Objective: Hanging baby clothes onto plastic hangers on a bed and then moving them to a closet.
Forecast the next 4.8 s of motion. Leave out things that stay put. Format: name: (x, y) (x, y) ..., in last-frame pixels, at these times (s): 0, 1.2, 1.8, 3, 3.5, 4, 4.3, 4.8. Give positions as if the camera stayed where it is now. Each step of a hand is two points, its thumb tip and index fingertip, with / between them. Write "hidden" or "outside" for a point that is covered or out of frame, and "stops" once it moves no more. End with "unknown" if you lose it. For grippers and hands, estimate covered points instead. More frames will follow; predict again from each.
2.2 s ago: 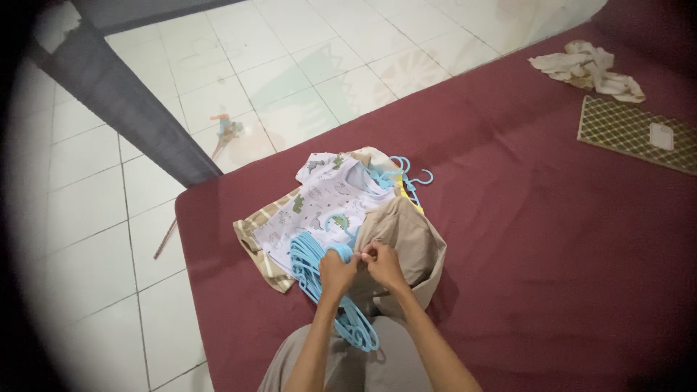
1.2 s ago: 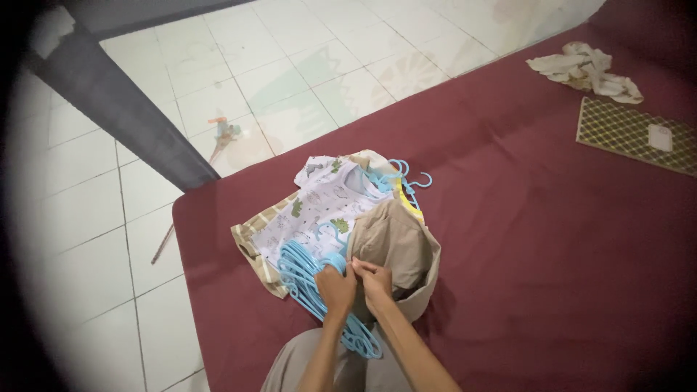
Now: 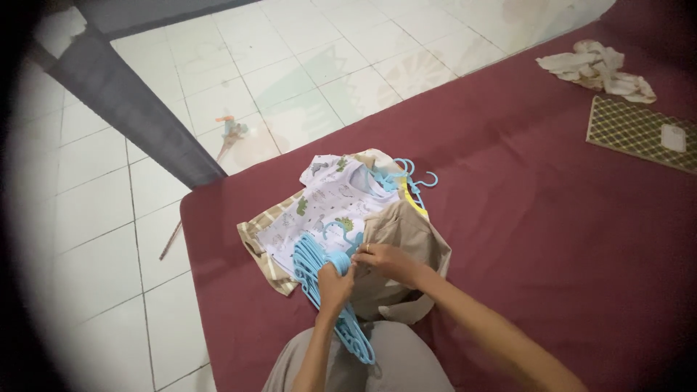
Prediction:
bundle of blue plastic hangers: (329, 294) (318, 296) (312, 288) (351, 302) (333, 294) (325, 306) (343, 303) (331, 280)
plain beige baby garment: (405, 259) (394, 275) (388, 276) (457, 307) (456, 301) (431, 313) (438, 353) (438, 353)
blue plastic hanger: (352, 242) (366, 234) (370, 243) (435, 242) (445, 243) (491, 172) (435, 213) (341, 264)
left hand: (353, 266)/(342, 280) (338, 267)/(338, 278) (333, 269)/(337, 262) (392, 293)/(379, 291) (379, 303)/(356, 304) (352, 302)/(330, 292) (345, 266)/(348, 261) (334, 251)/(329, 272)
right hand: (364, 260)/(358, 261) (381, 227)/(376, 224) (363, 237)/(366, 241) (434, 189)/(440, 207) (446, 193)/(451, 211) (572, 176)/(553, 184) (448, 169)/(442, 179) (329, 235)/(332, 230)

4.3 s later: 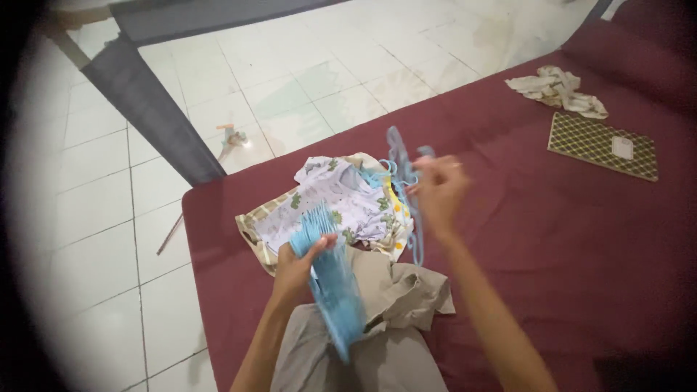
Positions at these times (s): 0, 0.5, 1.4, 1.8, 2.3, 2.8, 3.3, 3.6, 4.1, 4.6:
bundle of blue plastic hangers: (329, 274) (319, 259) (299, 240) (411, 246) (445, 300) (325, 279) (281, 263) (282, 269) (279, 259) (302, 261)
plain beige baby garment: (399, 292) (399, 292) (417, 287) outside outside stops
white dinosaur-print baby shirt: (332, 205) (332, 205) (332, 205) (332, 205) (332, 205) (332, 205) (327, 209) (324, 203) (354, 193) (387, 247)
blue plastic hanger: (407, 194) (328, 236) hidden hidden hidden hidden hidden hidden hidden hidden
blue plastic hanger: (374, 177) (374, 177) (374, 177) (374, 177) (374, 177) (374, 177) (370, 175) (365, 164) (356, 146) (398, 198)
left hand: (331, 242)/(334, 238) (322, 234)/(317, 252) (352, 239)/(319, 217) (444, 249)/(417, 182) (472, 276)/(472, 232) (337, 262)/(336, 270) (302, 255)/(296, 238) (304, 257)/(290, 237) (288, 241)/(280, 218) (311, 230)/(302, 253)
right hand: (419, 160)/(414, 168) (318, 215)/(321, 211) (453, 279)/(436, 258) outside outside (400, 227)/(401, 212) (386, 208)/(397, 200) (384, 192)/(388, 174) (383, 171)/(383, 174) (417, 213)/(415, 220)

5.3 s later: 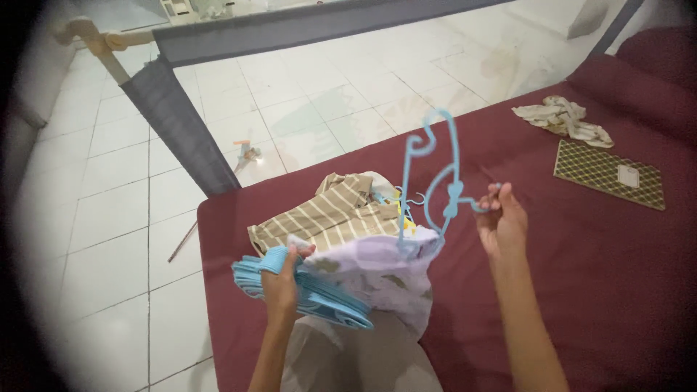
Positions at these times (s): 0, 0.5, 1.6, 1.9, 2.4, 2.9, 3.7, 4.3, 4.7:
bundle of blue plastic hangers: (300, 290) (345, 290) (361, 298) (452, 315) (455, 323) (331, 273) (298, 252) (299, 248) (311, 270)
white dinosaur-print baby shirt: (381, 278) (419, 272) (411, 270) outside outside stops
tan striped baby shirt: (325, 216) (325, 216) (325, 216) (325, 216) (325, 216) (330, 229) (336, 210) (398, 227) (376, 249)
blue plastic hanger: (433, 187) (342, 232) hidden hidden hidden hidden hidden hidden hidden
blue plastic hanger: (381, 197) (381, 197) (381, 197) (381, 197) (381, 197) (381, 197) (375, 182) (406, 195) (446, 187)
left hand: (293, 244)/(310, 252) (338, 266)/(345, 258) (378, 283)/(378, 271) (458, 306)/(464, 299) (470, 313)/(476, 308) (334, 258)/(342, 253) (310, 234)/(301, 229) (315, 222)/(313, 213) (309, 235)/(306, 234)
right hand: (507, 186)/(496, 190) (323, 225)/(340, 236) (462, 265)/(457, 252) outside outside (393, 238)/(392, 231) (393, 161)/(393, 176) (433, 134)/(438, 166) (518, 167)/(511, 182)

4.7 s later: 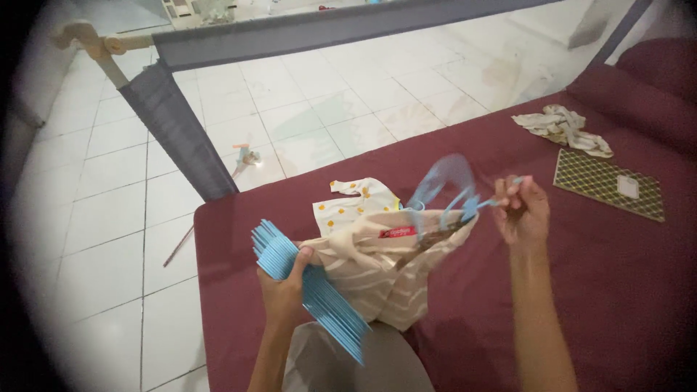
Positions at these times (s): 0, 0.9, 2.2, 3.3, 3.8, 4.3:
bundle of blue plastic hangers: (309, 285) (336, 305) outside (308, 255) (309, 255) (309, 246)
tan striped baby shirt: (376, 267) (431, 301) outside hidden hidden hidden
white baby top with orange dots: (357, 207) (357, 207) (357, 207) (357, 207) (371, 220) (412, 174)
blue plastic hanger: (446, 201) (329, 266) hidden hidden hidden hidden
blue plastic hanger: (408, 216) (408, 216) (408, 216) (410, 218) (402, 208) (405, 165)
left hand: (308, 250)/(305, 248) (337, 272)/(330, 254) (604, 354)/(615, 353) (323, 250)/(325, 249) (324, 247)/(323, 247) (333, 231)/(318, 215)
right hand: (520, 184)/(513, 199) (325, 240)/(328, 245) outside (412, 231)/(421, 237) (398, 193)/(398, 192) (390, 160)/(396, 180)

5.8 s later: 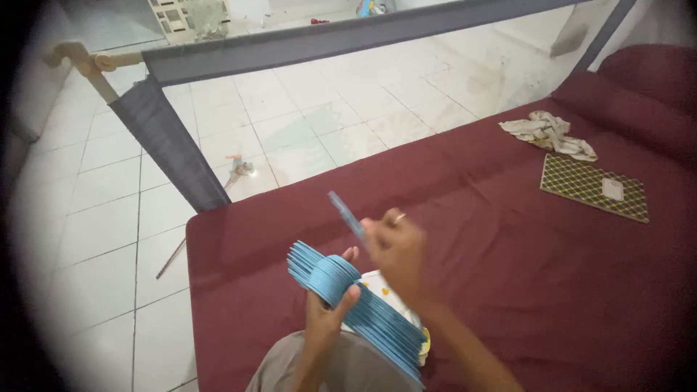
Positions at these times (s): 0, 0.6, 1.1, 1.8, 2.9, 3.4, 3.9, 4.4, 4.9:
bundle of blue plastic hangers: (354, 303) (318, 313) (372, 324) (496, 356) (320, 244) (249, 153) (150, 186) (10, 258) outside
white baby top with orange dots: (390, 303) (380, 306) (417, 297) outside hidden hidden hidden hidden hidden
left hand: (358, 287)/(349, 253) (319, 298)/(319, 272) (379, 329)/(386, 296) (504, 385)/(519, 365) (364, 260)/(369, 229) (304, 145)/(291, 143) (204, 140)/(195, 175) (16, 161)/(8, 202) outside
right hand: (366, 222)/(372, 238) (397, 288)/(396, 270) (452, 290)/(454, 292) outside unknown

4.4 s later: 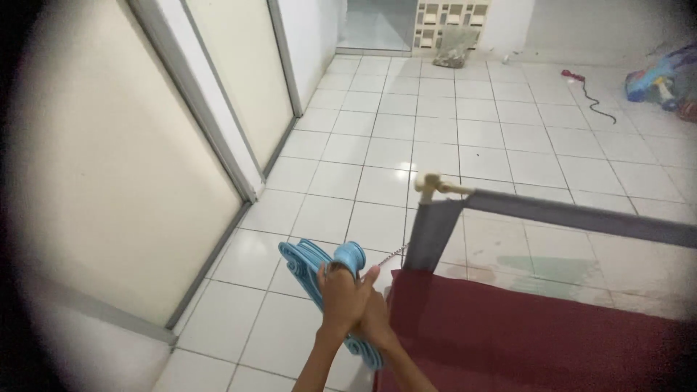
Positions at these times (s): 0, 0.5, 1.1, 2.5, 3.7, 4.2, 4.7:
bundle of blue plastic hangers: (330, 296) (255, 216) (265, 115) (348, 2) outside outside outside
left hand: (379, 265)/(359, 283) (282, 196)/(212, 185) (260, 100)/(275, 115) (348, 11)/(350, 12) outside outside outside
right hand: (365, 288)/(373, 287) (275, 231)/(292, 219) (264, 118)/(283, 100) outside outside outside outside

